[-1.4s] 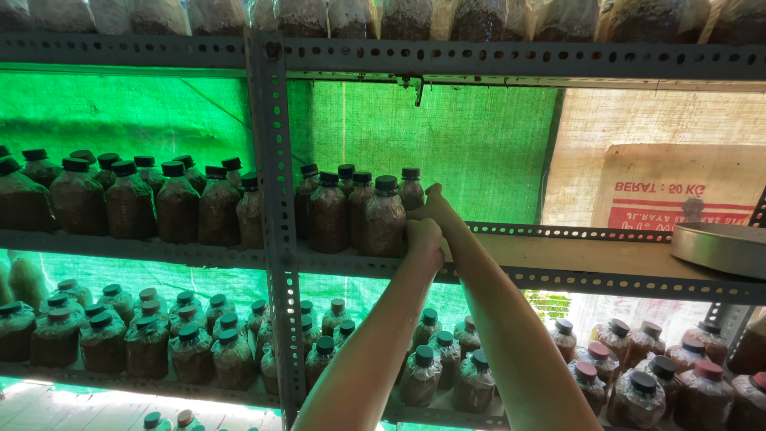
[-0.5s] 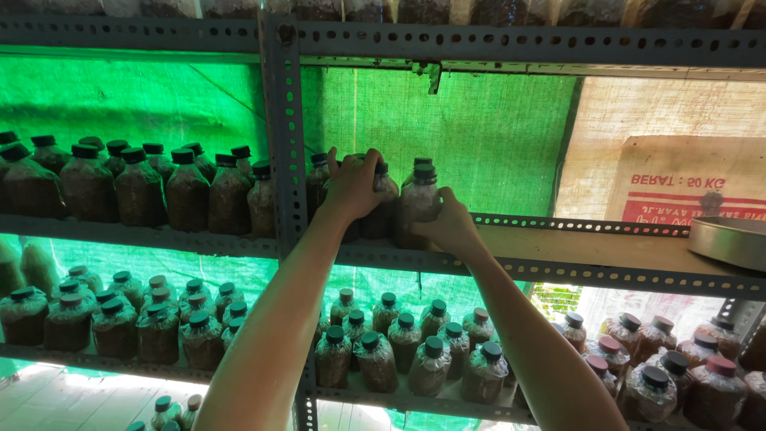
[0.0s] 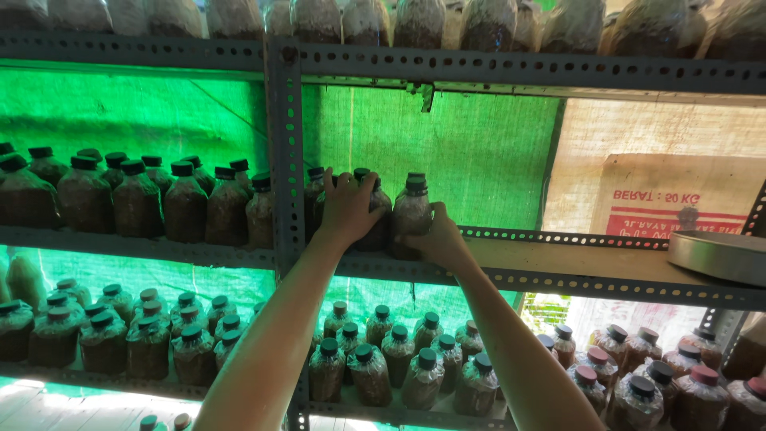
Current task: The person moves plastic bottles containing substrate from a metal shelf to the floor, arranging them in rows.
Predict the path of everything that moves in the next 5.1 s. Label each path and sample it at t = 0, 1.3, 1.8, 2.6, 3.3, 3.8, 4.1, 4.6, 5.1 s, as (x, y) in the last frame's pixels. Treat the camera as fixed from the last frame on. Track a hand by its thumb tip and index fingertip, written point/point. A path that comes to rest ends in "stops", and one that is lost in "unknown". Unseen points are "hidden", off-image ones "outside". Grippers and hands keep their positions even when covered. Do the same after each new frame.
left hand: (385, 210)/(376, 179) (345, 227)/(318, 178) (348, 233)/(323, 185) (342, 303)/(341, 261) outside outside outside outside outside
right hand: (396, 241)/(426, 211) (355, 201)/(367, 175) (351, 203)/(367, 170) (367, 293)/(365, 274) outside/(330, 426) outside outside outside outside

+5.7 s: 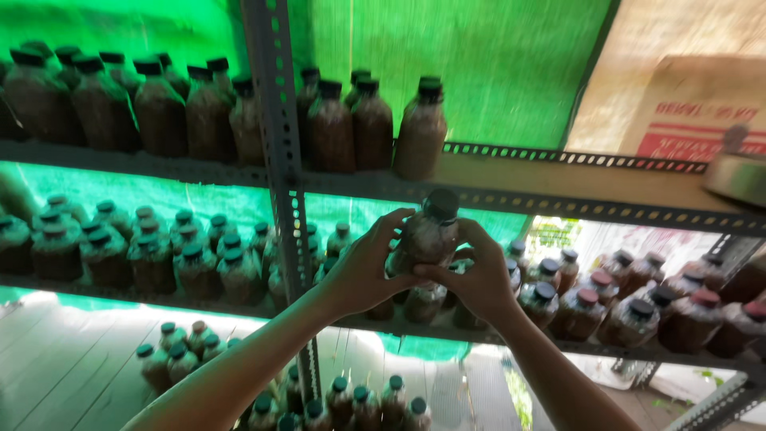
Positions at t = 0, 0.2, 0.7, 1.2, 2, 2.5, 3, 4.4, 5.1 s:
black-capped substrate bottle: (429, 233) (474, 176) (487, 131) (465, 128) (466, 126) (464, 131) (462, 106) stops
left hand: (429, 282)/(414, 209) (471, 212)/(455, 146) (495, 178)/(478, 183) (502, 175)/(481, 179) (505, 173)/(468, 170) (506, 172)/(467, 169) (459, 213)/(452, 190) outside outside
right hand: (416, 272)/(442, 229) (456, 204)/(488, 169) (477, 145)/(506, 125) (454, 145)/(482, 129) (457, 150)/(478, 136) (463, 151)/(479, 138) (464, 161)/(480, 144) outside outside

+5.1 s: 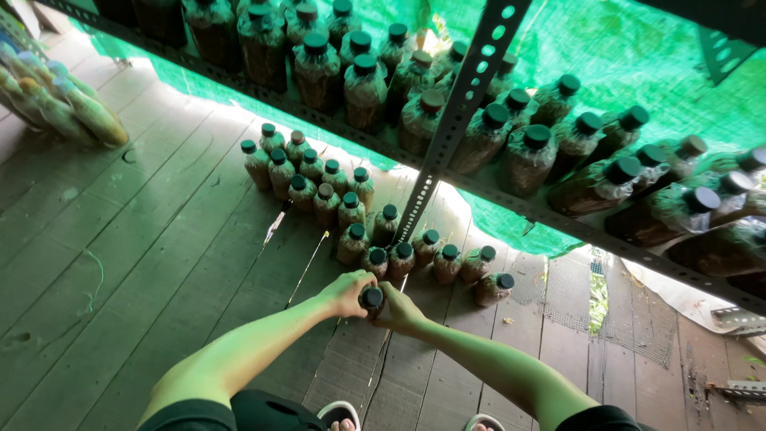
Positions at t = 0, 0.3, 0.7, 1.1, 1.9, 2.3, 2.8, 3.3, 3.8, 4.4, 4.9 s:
black-capped substrate bottle: (372, 300) (397, 297) (542, 229) outside outside outside outside outside stops
left hand: (364, 308)/(375, 285) (390, 310)/(406, 281) (537, 248)/(541, 186) outside outside outside outside outside (682, 104)/outside (519, 241)/(520, 234) (487, 303)/(492, 293)
right hand: (371, 321)/(374, 288) (391, 321)/(401, 284) (521, 264)/(554, 209) outside outside outside outside outside outside (552, 257)/(553, 253) (506, 299)/(520, 280)

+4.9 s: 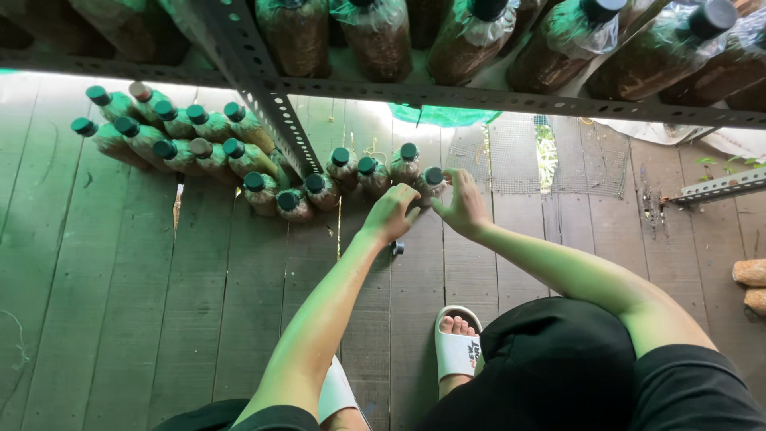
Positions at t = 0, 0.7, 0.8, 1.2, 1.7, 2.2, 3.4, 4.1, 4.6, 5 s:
black-capped substrate bottle: (429, 187) (432, 205) (432, 210) (435, 202) (498, 145) hidden hidden hidden hidden hidden
left hand: (418, 210)/(420, 197) (431, 220)/(427, 188) (433, 223)/(431, 191) (432, 219)/(434, 182) (479, 159)/(477, 106) unknown
right hand: (434, 200)/(442, 175) (437, 218)/(438, 186) (438, 222)/(439, 191) (433, 222)/(438, 187) (475, 173)/(509, 109) outside outside outside outside unknown

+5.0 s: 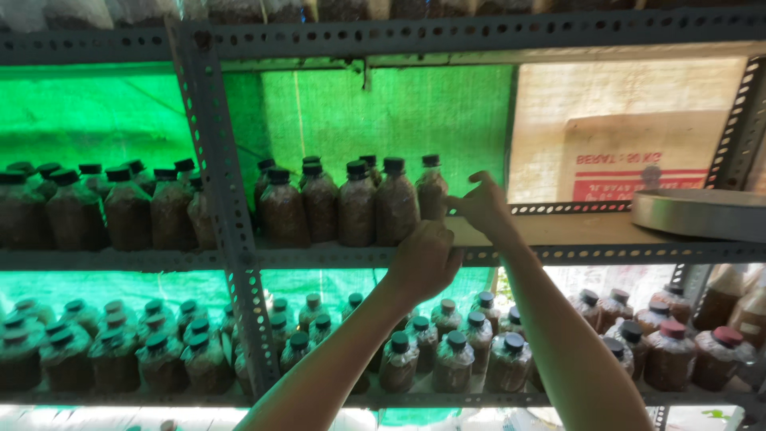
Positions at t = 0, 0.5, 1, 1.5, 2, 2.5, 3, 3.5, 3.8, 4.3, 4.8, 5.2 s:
black-capped substrate bottle: outside outside outside outside outside outside outside outside (408, 364) (472, 185) (449, 187) (452, 194)
left hand: (460, 252)/(446, 245) (360, 419)/(360, 416) outside outside outside outside outside (331, 426)/(374, 418) (332, 351)/(383, 351) (408, 287)/(416, 267) (467, 285)/(461, 241) (467, 281)/(453, 238)
right hand: (441, 201)/(474, 183) (388, 382)/(387, 388) outside outside outside outside outside outside/(384, 406) (400, 395)/(407, 334) (449, 203)/(481, 167) (432, 211)/(458, 179) (450, 227)/(457, 185)

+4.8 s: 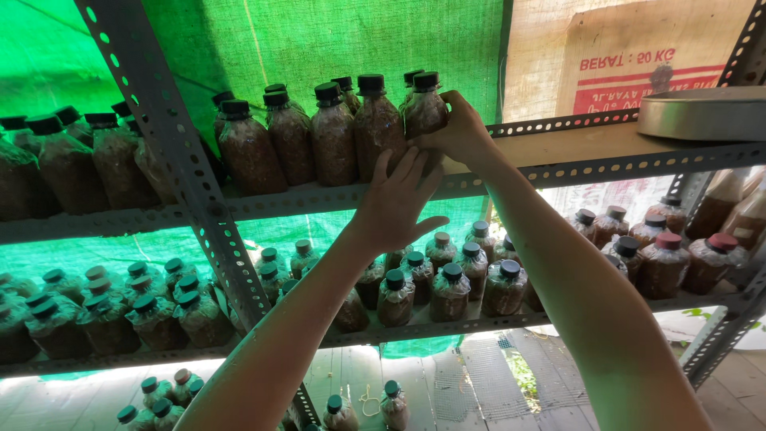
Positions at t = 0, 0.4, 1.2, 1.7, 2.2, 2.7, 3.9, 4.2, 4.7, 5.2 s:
black-capped substrate bottle: (334, 138) (334, 138) (334, 138) (334, 138) (334, 138) (326, 136) (338, 133) (330, 134) (324, 169) hidden
black-capped substrate bottle: (379, 129) (379, 129) (377, 134) (403, 130) (400, 130) (400, 131) (405, 126) (404, 126) (386, 151) hidden
black-capped substrate bottle: (426, 114) (431, 120) (442, 127) (447, 127) (449, 127) (440, 125) (435, 119) (435, 119) (435, 119) hidden
left hand: (449, 220)/(440, 173) (449, 215)/(433, 170) (392, 170)/(353, 145) (414, 163)/(373, 133) (405, 165)/(366, 136) (347, 159)/(328, 155) (356, 163)/(322, 112) (348, 162)/(314, 111) (330, 235)/(310, 200) (252, 427)/(249, 422)
right hand: (407, 142)/(435, 103) (428, 158)/(434, 109) (429, 157)/(455, 118) (431, 152)/(460, 117) (436, 153)/(464, 116) (427, 141)/(466, 104) (386, 161)/(425, 92) (388, 161)/(425, 89) (364, 210)/(369, 194) (281, 396)/(271, 390)

